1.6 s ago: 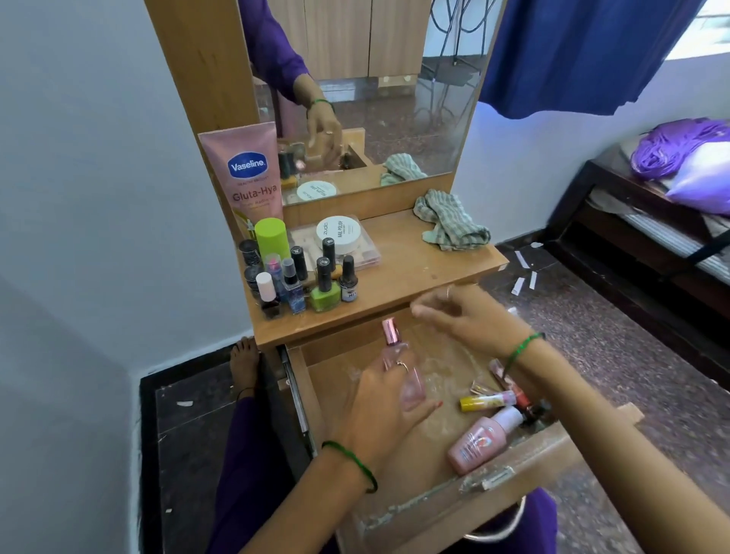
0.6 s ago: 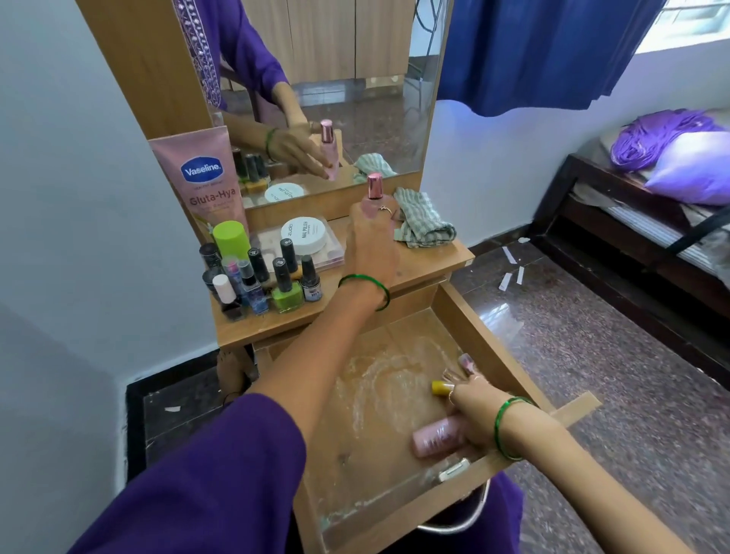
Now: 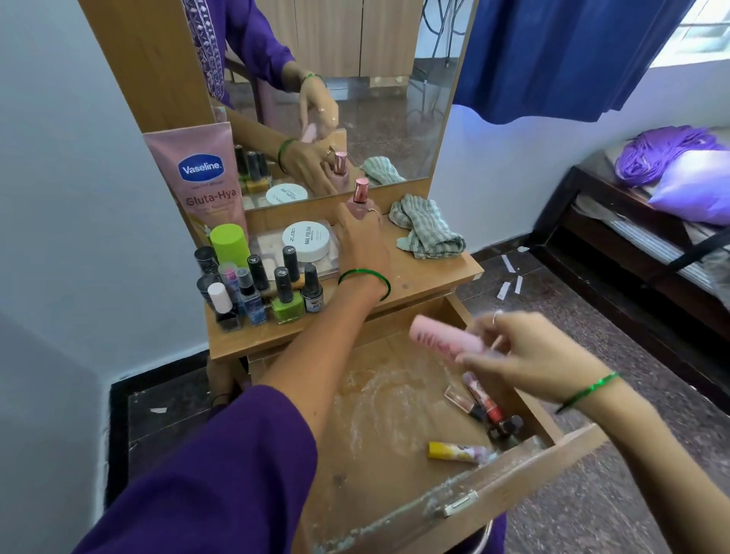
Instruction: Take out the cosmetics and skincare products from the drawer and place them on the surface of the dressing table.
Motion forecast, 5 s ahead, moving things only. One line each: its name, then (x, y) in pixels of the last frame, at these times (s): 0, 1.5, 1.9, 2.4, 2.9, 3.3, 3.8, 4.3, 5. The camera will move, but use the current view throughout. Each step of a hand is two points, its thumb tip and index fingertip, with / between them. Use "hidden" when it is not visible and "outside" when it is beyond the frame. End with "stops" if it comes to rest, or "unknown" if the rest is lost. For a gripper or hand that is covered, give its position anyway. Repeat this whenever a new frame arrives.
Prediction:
pink bottle with white cap: (451, 340) (381, 198) stops
small lip gloss with black cap: (463, 403) (463, 403) (463, 403) (463, 403) (462, 394) (460, 386) (437, 326) (378, 255) (372, 246)
yellow lip balm tube: (459, 452) (459, 452) (459, 452) (459, 452) (459, 452) (440, 464) (328, 367) (313, 355) (312, 366)
left hand: (362, 239)/(370, 222) (379, 399)/(390, 392) (377, 394)/(386, 392) (382, 416)/(392, 408) (441, 451)/(434, 420) (439, 441)/(433, 433) (364, 359)/(364, 343) (356, 366)/(349, 341) (348, 384)/(342, 374)
right hand: (457, 364)/(461, 350) (378, 210)/(395, 191) (398, 221)/(411, 198) (449, 398)/(458, 382) (458, 399)/(456, 392) (459, 383)/(456, 370) (432, 331)/(440, 310) (376, 255)/(383, 240) (374, 245)/(379, 244)

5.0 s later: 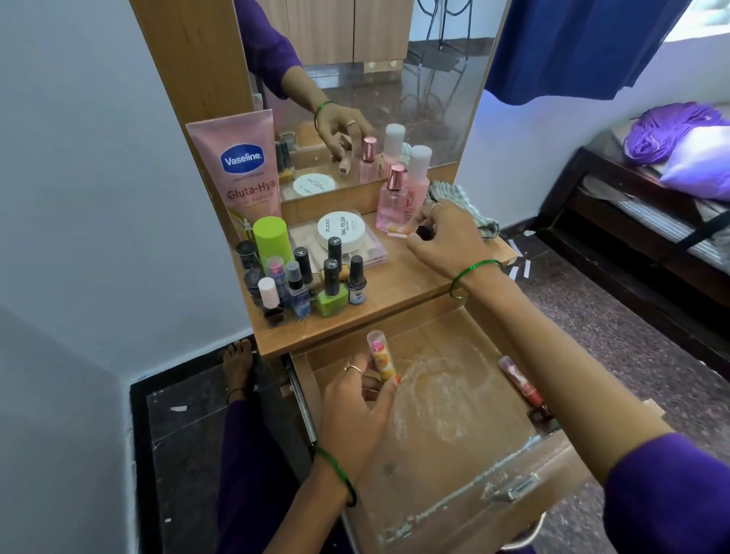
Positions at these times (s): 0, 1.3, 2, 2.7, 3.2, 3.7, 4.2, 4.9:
small lip gloss with black cap: (411, 234) (385, 224) stops
yellow lip balm tube: (382, 358) (390, 364) (389, 361) (448, 257) (419, 222) stops
red lip balm tube: (521, 383) (521, 383) (521, 383) (521, 383) (514, 382) (500, 384) (530, 349) (573, 332)
left hand: (397, 374)/(391, 365) (402, 378)/(396, 362) (404, 376)/(398, 373) (452, 265)/(441, 262) (423, 232)/(412, 235) (423, 236)/(405, 234) (443, 262)/(423, 257) (538, 422)/(547, 395)
right hand: (412, 234)/(415, 232) (385, 233)/(390, 229) (465, 298)/(466, 289) (523, 394)/(512, 387) (514, 396)/(504, 369) (493, 404)/(496, 396) (521, 364)/(554, 344) (557, 336)/(603, 330)

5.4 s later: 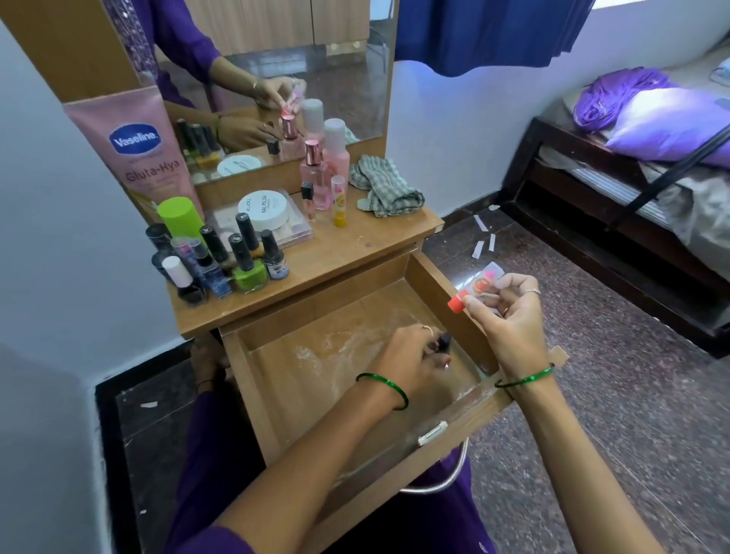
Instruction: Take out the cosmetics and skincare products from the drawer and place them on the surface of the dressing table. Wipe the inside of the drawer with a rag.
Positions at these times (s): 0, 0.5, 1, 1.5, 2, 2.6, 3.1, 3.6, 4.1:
red lip balm tube: (474, 289) (425, 270) (376, 233) (340, 220) stops
dark red nail polish bottle: (441, 348) (327, 214) (324, 221) (321, 228) (318, 234) stops
green checked rag: (387, 187) (387, 187) (387, 187) (387, 187) (377, 184) (381, 180) (405, 297) (388, 300) (397, 301)
left hand: (445, 354)/(441, 351) (343, 222)/(325, 216) (318, 227)/(321, 217) (310, 223)/(308, 208) (295, 364)/(292, 344) (260, 361)/(228, 340) (252, 355)/(227, 335) (248, 353)/(226, 334) (247, 354)/(220, 333)
right hand: (464, 297)/(499, 284) (420, 278)/(448, 255) (370, 240)/(379, 218) (337, 239)/(338, 220) (388, 173)/(392, 162) (394, 192)/(399, 186) (418, 310)/(411, 296) (386, 333)/(387, 288) (401, 327)/(387, 285)

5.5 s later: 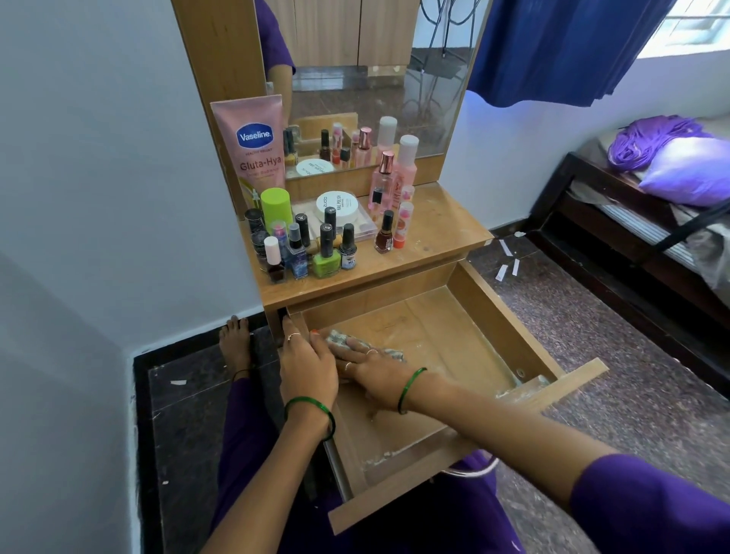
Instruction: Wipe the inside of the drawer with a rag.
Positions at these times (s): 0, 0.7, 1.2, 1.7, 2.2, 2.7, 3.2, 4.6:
green checked rag: (359, 348) (426, 323) (386, 415) (441, 316) (358, 340) (359, 405) (377, 440) (421, 379)
left hand: (312, 330)/(286, 311) (310, 331)/(299, 323) (309, 330)/(282, 313) (309, 328)/(301, 330) (307, 324)/(311, 338) stops
right hand: (363, 392)/(330, 359) (430, 339)/(420, 318) (406, 404)/(373, 405) (448, 325)/(447, 300) (354, 358)/(341, 317) (384, 404)/(350, 388) (395, 431)/(359, 439) (432, 380)/(405, 355)

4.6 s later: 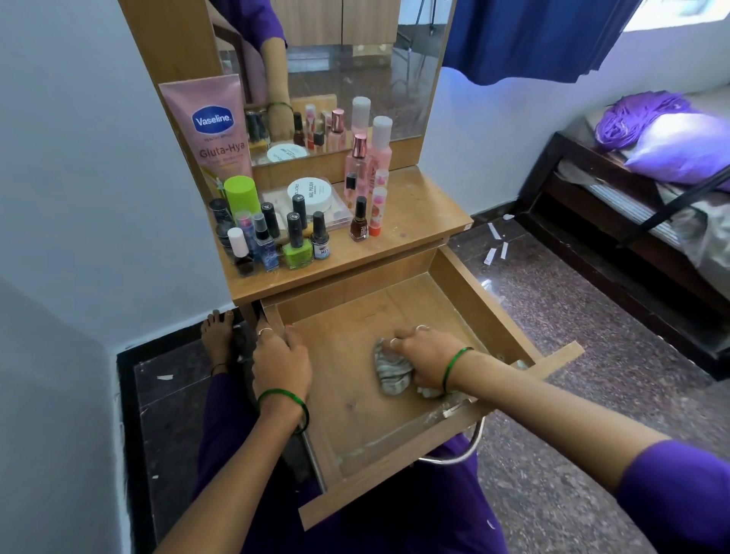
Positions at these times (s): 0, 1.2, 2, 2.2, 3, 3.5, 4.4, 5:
green checked rag: (399, 368) (345, 416) (404, 324) (400, 315) (365, 330) (369, 327) (324, 330) (423, 293)
right hand: (411, 368)/(384, 344) (338, 412)/(335, 385) (423, 288)/(413, 268) (376, 324)/(389, 292) (338, 357)/(340, 312) (373, 362)/(345, 315) (320, 358)/(302, 319) (392, 306)/(412, 275)

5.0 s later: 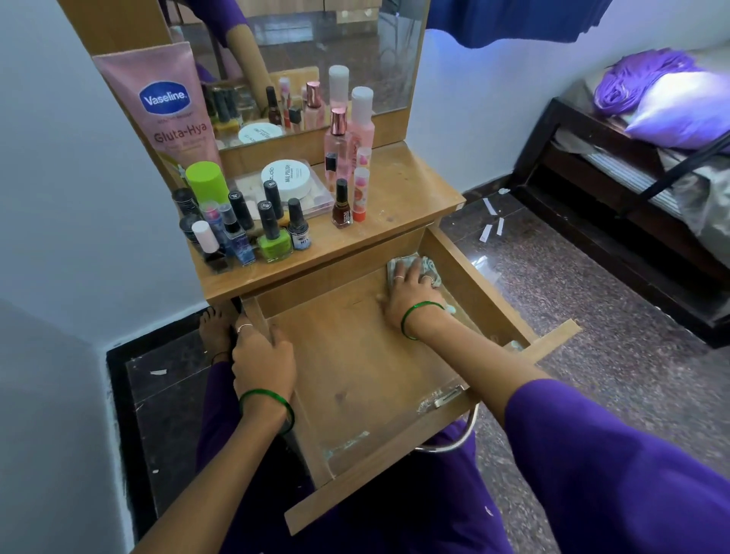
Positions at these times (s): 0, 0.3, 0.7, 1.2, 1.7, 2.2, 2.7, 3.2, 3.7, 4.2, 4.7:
green checked rag: (415, 279) (443, 304) (447, 364) (439, 368) (498, 338) (464, 369) (387, 414) (399, 397) (391, 370) (368, 393) (356, 398)
right hand: (383, 294)/(403, 260) (428, 306)/(436, 290) (452, 338)/(451, 327) (445, 339)/(445, 340) (455, 315)/(465, 310) (425, 364)/(441, 363) (348, 415)/(350, 402) (379, 405)/(358, 394) (369, 375)/(356, 372) (341, 392)/(336, 376) (327, 404)/(318, 382)

